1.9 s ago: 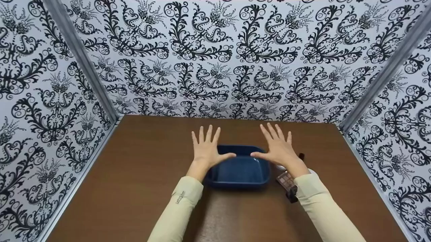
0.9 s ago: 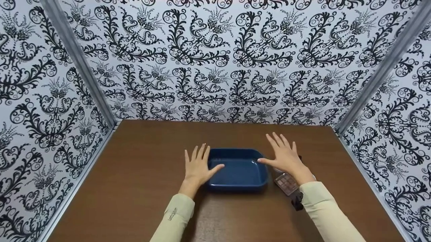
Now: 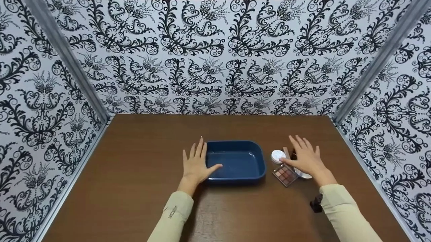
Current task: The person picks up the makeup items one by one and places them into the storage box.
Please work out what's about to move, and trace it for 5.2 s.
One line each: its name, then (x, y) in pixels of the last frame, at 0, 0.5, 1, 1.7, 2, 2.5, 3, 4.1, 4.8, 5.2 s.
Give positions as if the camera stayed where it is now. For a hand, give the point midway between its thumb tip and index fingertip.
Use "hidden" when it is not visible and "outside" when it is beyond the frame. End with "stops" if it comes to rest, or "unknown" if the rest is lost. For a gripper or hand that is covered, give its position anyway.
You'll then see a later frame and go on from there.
black lipstick tube: (294, 156) (294, 156) (294, 156) (294, 155) (293, 155) (296, 151) (293, 143) (266, 139) (240, 148) (233, 153)
right hand: (286, 150) (294, 154) (296, 154) (296, 156) (295, 155) (298, 153) (294, 146) (266, 140) (240, 147) (233, 151)

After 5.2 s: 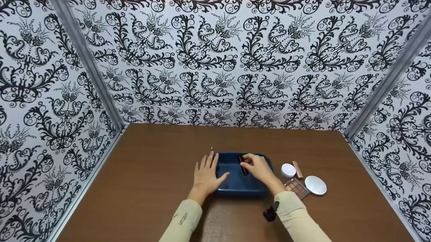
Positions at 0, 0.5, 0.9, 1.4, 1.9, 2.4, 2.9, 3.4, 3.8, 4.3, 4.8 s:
black lipstick tube: (243, 165) (234, 173) (230, 174) (227, 175) (221, 174) stops
right hand: (243, 162) (234, 172) (231, 174) (229, 176) (227, 173) (222, 175) (226, 173) (240, 163) (261, 156) (285, 160) (299, 168)

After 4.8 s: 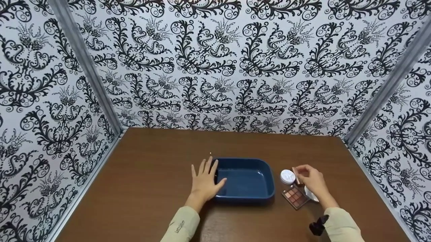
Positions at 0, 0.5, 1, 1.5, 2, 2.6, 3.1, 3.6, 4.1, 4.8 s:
rose-gold lipstick tube: (296, 175) (297, 175) (296, 174) (297, 171) (292, 165) (279, 166) (269, 168) (258, 171) (244, 177) (230, 183)
right hand: (298, 174) (299, 180) (298, 179) (299, 174) (296, 169) (283, 168) (273, 171) (262, 173) (247, 180) (233, 185)

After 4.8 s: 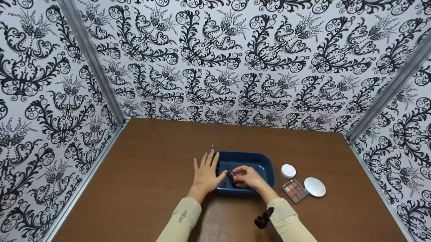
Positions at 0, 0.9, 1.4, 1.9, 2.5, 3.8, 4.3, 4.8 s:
rose-gold lipstick tube: (232, 176) (224, 170) (223, 169) (220, 169) stops
right hand: (234, 178) (227, 174) (227, 174) (224, 173) (224, 177) (253, 166) (272, 159) (290, 164)

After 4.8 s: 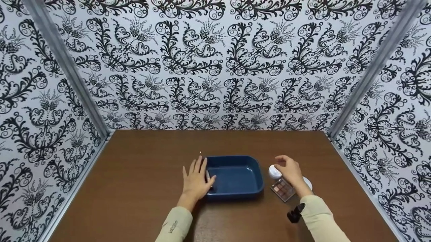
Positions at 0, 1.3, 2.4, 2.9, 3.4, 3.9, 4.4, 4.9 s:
small round white jar: (275, 171) (275, 171) (275, 168) (272, 162) (269, 158) (257, 158) (246, 160) (239, 164)
right hand: (277, 164) (275, 172) (275, 169) (273, 163) (270, 159) (258, 159) (246, 161) (239, 164)

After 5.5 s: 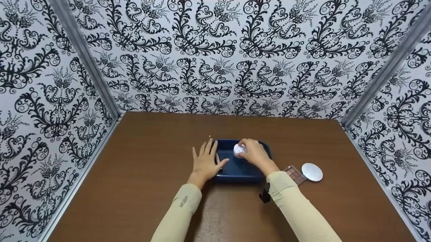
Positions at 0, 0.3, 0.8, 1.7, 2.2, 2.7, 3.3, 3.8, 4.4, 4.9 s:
small round white jar: (240, 151) (235, 153) (229, 155) stops
right hand: (240, 152) (235, 154) (229, 158) (232, 153) (242, 155) (260, 160) (291, 159) (313, 163) (320, 170) (321, 174)

